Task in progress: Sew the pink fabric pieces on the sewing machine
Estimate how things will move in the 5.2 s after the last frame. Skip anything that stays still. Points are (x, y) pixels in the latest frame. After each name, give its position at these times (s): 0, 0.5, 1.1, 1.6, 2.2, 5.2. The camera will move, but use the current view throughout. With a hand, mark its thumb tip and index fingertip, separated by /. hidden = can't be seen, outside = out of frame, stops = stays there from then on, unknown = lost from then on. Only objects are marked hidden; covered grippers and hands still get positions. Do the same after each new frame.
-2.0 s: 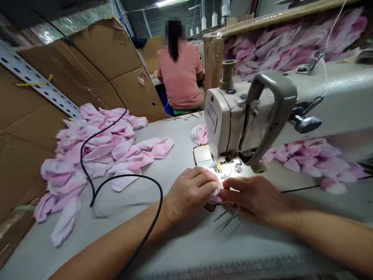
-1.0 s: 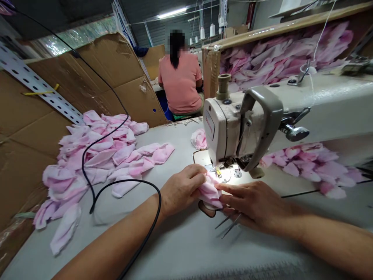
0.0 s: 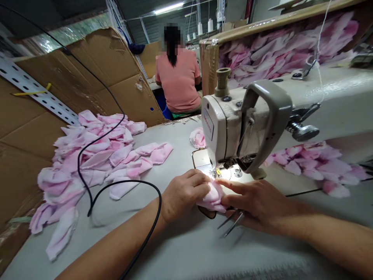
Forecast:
large pink fabric piece: (212, 197) (212, 194) (214, 195) (217, 194) (219, 196) (211, 183)
left hand: (219, 209)/(209, 197) (219, 210)/(209, 194) (210, 194)/(211, 196) (212, 202)/(221, 200) (220, 200)/(223, 198) (223, 200)/(226, 203)
right hand: (233, 212)/(226, 208) (234, 212)/(222, 207) (234, 209)/(226, 205) (232, 209)/(229, 207) (232, 207)/(231, 206) (240, 179)/(254, 185)

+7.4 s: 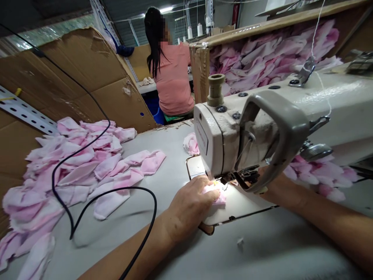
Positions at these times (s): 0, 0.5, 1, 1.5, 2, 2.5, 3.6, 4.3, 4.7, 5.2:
large pink fabric piece: (216, 194) (215, 192) (217, 193) (215, 193) (218, 194) (209, 185) (200, 177) (198, 172) (201, 173) (206, 183)
left hand: (221, 206)/(222, 202) (224, 199)/(219, 199) (216, 198)/(222, 197) (201, 191)/(212, 192) (214, 194)/(224, 195) (219, 195)/(219, 195) (215, 194)/(220, 194) (214, 196)/(215, 196) (207, 191)/(211, 196) (198, 188)/(203, 189)

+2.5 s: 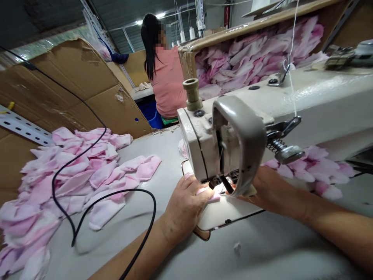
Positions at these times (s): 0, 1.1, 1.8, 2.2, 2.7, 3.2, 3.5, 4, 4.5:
large pink fabric piece: (204, 189) (195, 181) (193, 176) (195, 177) (201, 188) (205, 199) (205, 199) (204, 196) (208, 193)
left hand: (214, 199)/(215, 199) (210, 199)/(215, 199) (209, 201)/(211, 200) (202, 196)/(206, 201) (193, 193)/(198, 194) (196, 194)/(203, 198) (195, 192)/(201, 196) (195, 188)/(198, 189) (210, 203)/(208, 206)
right hand: (235, 187)/(240, 190) (225, 192)/(237, 197) (224, 188)/(235, 194) (231, 188)/(245, 191) (218, 193)/(227, 194) (221, 210)/(230, 213) (223, 210)/(232, 213) stops

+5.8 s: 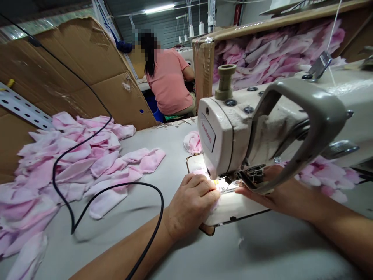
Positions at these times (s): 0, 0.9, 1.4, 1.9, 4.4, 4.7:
metal tweezers: hidden hidden (286, 190) (286, 190) (233, 212) (235, 211)
left hand: (218, 203)/(218, 201) (218, 198)/(225, 198) (217, 202)/(224, 200) (218, 202)/(225, 199) (216, 200)/(222, 198) (217, 199)/(225, 193)
right hand: (237, 189)/(249, 194) (270, 163)/(277, 169) (293, 176)/(286, 174) (288, 182)/(282, 186) (238, 205)/(231, 201) unknown

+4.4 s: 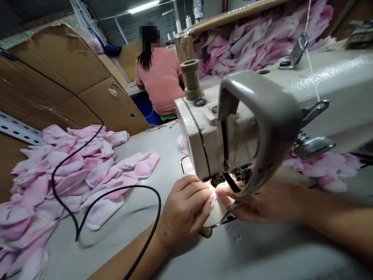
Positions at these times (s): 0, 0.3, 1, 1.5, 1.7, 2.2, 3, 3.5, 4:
large pink fabric piece: (195, 179) (198, 183) (204, 190) (198, 181) (198, 182) (196, 183) (194, 181) stops
metal tweezers: (227, 214) (229, 213) (234, 211) (237, 210) (238, 213) (233, 219) (231, 217) stops
left hand: (210, 203)/(216, 200) (212, 201)/(220, 194) (215, 204)/(220, 198) (213, 204)/(220, 199) (213, 203)/(218, 202) (214, 207)/(223, 204) (213, 206)/(218, 210) (213, 206)/(218, 209) (211, 205)/(212, 214)

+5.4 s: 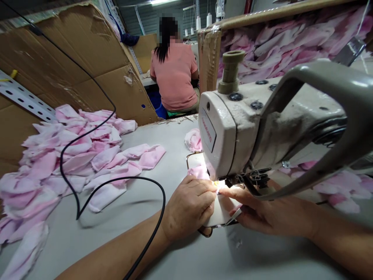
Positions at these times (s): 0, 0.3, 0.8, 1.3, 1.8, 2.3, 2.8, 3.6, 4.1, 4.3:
large pink fabric piece: (200, 174) (201, 175) (203, 182) (201, 186) (195, 210) stops
metal tweezers: (235, 215) (243, 211) (243, 210) (258, 214) (283, 272) (252, 243) outside (274, 279) (262, 279) outside
small pink fabric piece: (234, 213) (239, 213) (245, 219) (255, 225) (248, 260) (223, 252) (228, 258) (229, 260) (230, 264) (227, 267)
left hand: (213, 200)/(210, 210) (211, 202)/(213, 211) (205, 197)/(213, 200) (209, 202)/(217, 206) outside/(248, 256) (227, 263)/(231, 258) (229, 277)/(228, 258) outside/(226, 258) outside/(231, 264) outside/(232, 275)
right hand: (240, 207)/(236, 210) (245, 209)/(236, 207) (244, 212)/(251, 212) (259, 223)/(267, 227) (268, 275)/outside (272, 262)/(251, 243) (246, 272)/(238, 267) (250, 274)/(242, 263) (242, 272)/(238, 276) (238, 274)/(234, 277)

